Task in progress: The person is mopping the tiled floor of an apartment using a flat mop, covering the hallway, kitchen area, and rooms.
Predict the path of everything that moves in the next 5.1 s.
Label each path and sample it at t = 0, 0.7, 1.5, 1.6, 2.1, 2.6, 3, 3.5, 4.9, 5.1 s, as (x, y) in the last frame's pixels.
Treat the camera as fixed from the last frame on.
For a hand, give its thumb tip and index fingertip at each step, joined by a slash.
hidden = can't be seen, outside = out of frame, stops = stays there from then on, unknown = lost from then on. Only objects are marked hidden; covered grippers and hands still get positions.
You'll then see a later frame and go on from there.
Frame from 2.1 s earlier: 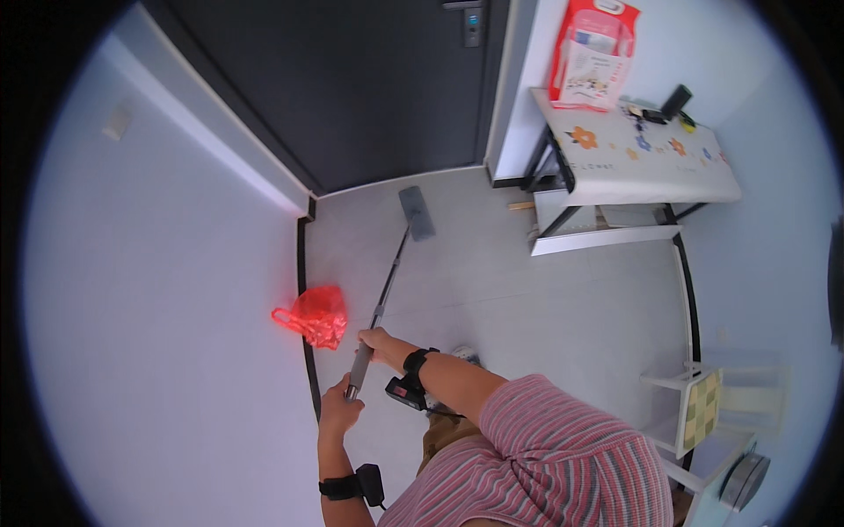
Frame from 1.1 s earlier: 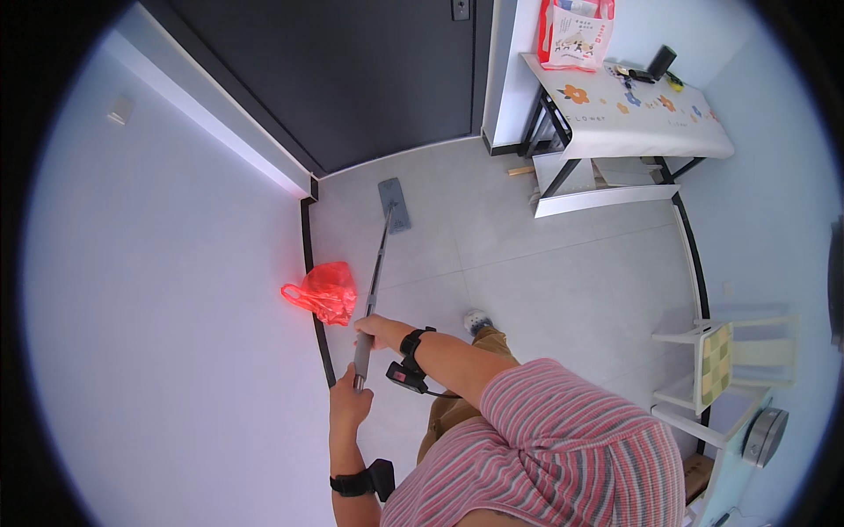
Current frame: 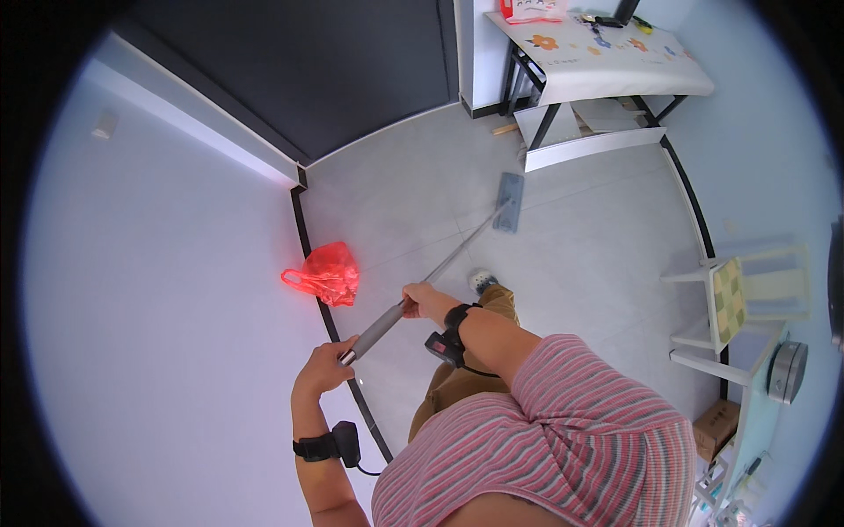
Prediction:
flat mop with gray handle: (454, 254) (415, 270) (542, 266) (569, 259) (586, 247) (580, 212) (639, 175) (692, 176) (688, 229) (657, 227)
left hand: (348, 367)/(355, 333) (304, 391)/(300, 361) (455, 353)/(454, 324) (492, 339)/(489, 311) (520, 335)/(511, 308) (525, 284)/(512, 261) (621, 212)/(609, 196) (688, 205)/(682, 192) (666, 229)/(667, 220) (627, 257)/(628, 237)
right hand: (404, 293)/(404, 297) (350, 310)/(352, 312) (492, 287)/(490, 291) (517, 276)/(516, 280) (519, 272)/(519, 273) (522, 232)/(523, 233) (593, 186)/(593, 188) (657, 184)/(658, 187) (647, 229)/(646, 230) (609, 231)/(607, 233)

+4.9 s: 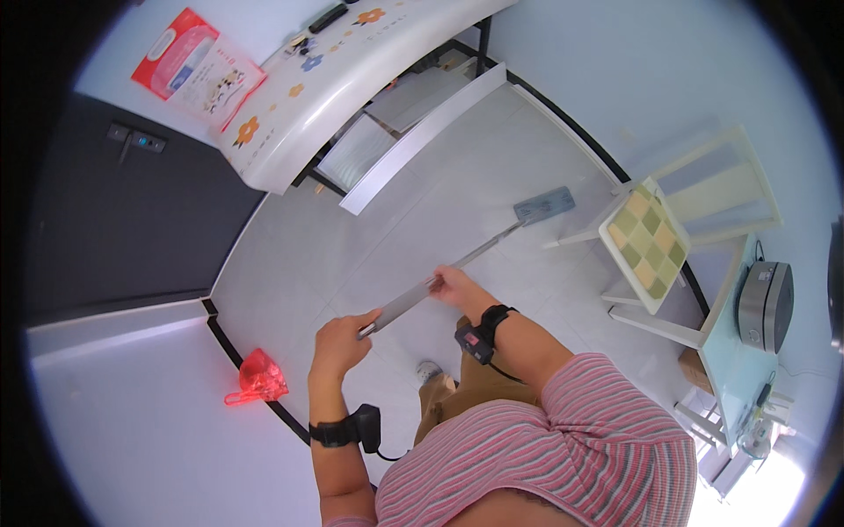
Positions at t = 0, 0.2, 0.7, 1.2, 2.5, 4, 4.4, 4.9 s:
flat mop with gray handle: (475, 253) (414, 286) (373, 335) (447, 380) (402, 439) (365, 448) (340, 479) (347, 508)
left hand: (363, 337)/(377, 310) (320, 395)/(323, 368) (316, 449)/(314, 423) (331, 464)/(334, 441) outside/(363, 514) (393, 525)/(378, 515) outside outside
right hand: (433, 269)/(432, 271) (375, 308)/(374, 311) (348, 357)/(351, 361) (390, 386)/(389, 392) (384, 456)/(387, 459) (379, 458)/(382, 458) (368, 498)/(373, 499) (373, 519)/(377, 517)

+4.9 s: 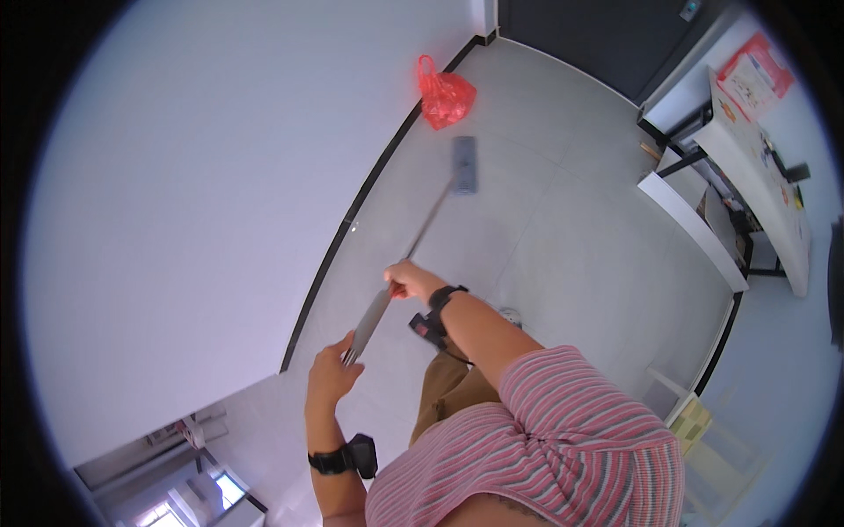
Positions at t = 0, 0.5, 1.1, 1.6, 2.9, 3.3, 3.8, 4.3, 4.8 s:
flat mop with gray handle: (422, 233) (557, 270) (430, 284) (296, 257) (253, 366) (246, 396) (303, 361) (380, 403) (311, 398)
left hand: (360, 364)/(353, 330) (479, 346)/(479, 316) (334, 356)/(328, 346) (262, 352)/(255, 342) (230, 450)/(223, 436) (222, 473)/(215, 461) (269, 442)/(267, 420) (307, 451)/(315, 434) (254, 459)/(252, 442)
right hand: (387, 276)/(389, 280) (518, 281)/(521, 285) (402, 297)/(402, 299) (298, 280)/(300, 282) (251, 391)/(257, 397) (242, 418)/(245, 417) (304, 368)/(308, 369) (370, 392)/(372, 394) (299, 396)/(299, 398)

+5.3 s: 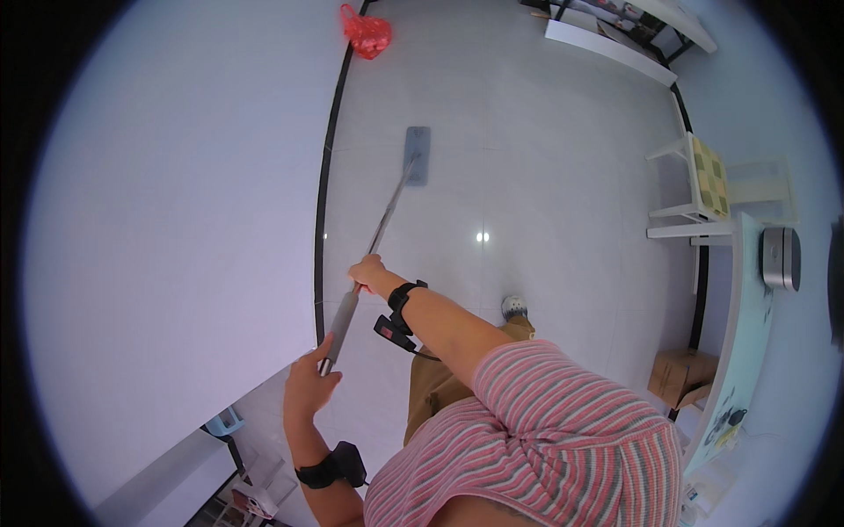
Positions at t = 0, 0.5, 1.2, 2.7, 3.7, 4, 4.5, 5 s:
flat mop with gray handle: (384, 221) (561, 217) (577, 253) (576, 322) (507, 382) (460, 400) (480, 400) (479, 396)
left hand: (336, 375)/(326, 333) (503, 333)/(510, 291) (492, 349)/(496, 315) (498, 433)/(501, 399) (420, 474)/(414, 454) (382, 499)/(372, 479) (402, 493)/(395, 475) (401, 493)/(392, 477)
right hand: (354, 271)/(366, 269) (513, 247)/(513, 250) (519, 276)/(523, 279) (523, 341)/(524, 346) (456, 391)/(457, 397) (414, 416)/(416, 422) (435, 411)/(435, 420) (429, 408)/(431, 417)

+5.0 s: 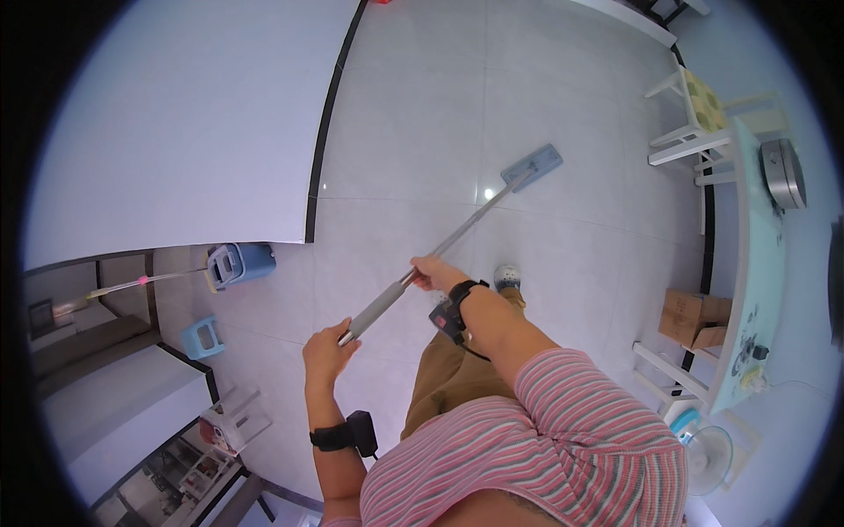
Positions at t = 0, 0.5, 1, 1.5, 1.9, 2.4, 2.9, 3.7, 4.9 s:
flat mop with gray handle: (464, 227) (480, 241) (547, 312) (561, 336) (531, 364) (513, 343) (528, 306) (513, 294) (458, 308)
left hand: (355, 343)/(346, 319) (420, 312)/(409, 282) (540, 363)/(522, 350) (495, 389)/(501, 378) (405, 395)/(419, 387) (387, 385)/(401, 377) (377, 392)/(390, 385) (380, 398)/(388, 392) (330, 430)/(339, 424)
right hand: (409, 260)/(410, 272) (441, 231)/(443, 236) (519, 308)/(505, 317) (544, 380)/(547, 369) (520, 421)/(533, 407) (520, 417)/(523, 399) (536, 390)/(542, 357) (537, 367)/(538, 339) (494, 370)/(496, 351)

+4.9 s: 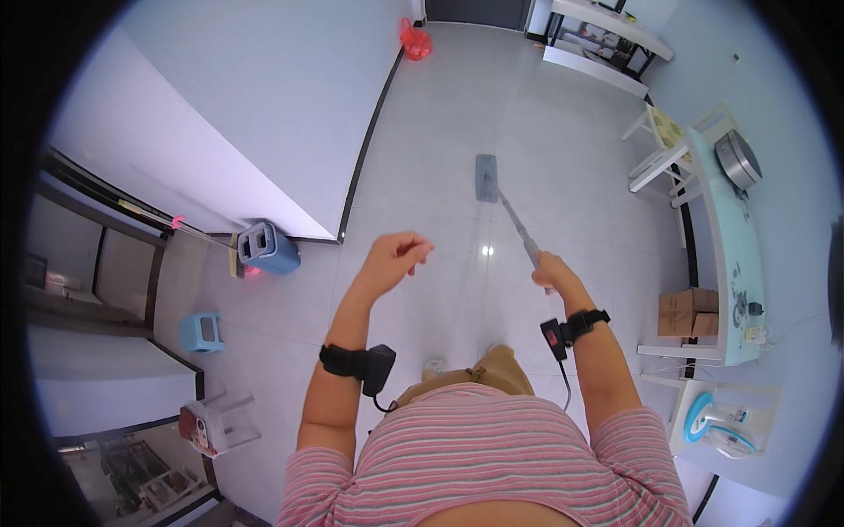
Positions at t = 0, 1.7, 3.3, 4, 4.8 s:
flat mop with gray handle: (512, 215) (471, 162) (353, 190) (378, 116) (320, 198)
left hand: (431, 240)/(436, 242) (372, 148)/(375, 147) (295, 265)/(297, 265) (303, 247)/(303, 249) (289, 262)/(288, 256)
right hand: (543, 267)/(541, 258) (510, 227)/(511, 214) (358, 230)/(360, 224) (397, 151)/(392, 148) (302, 251)/(318, 241)

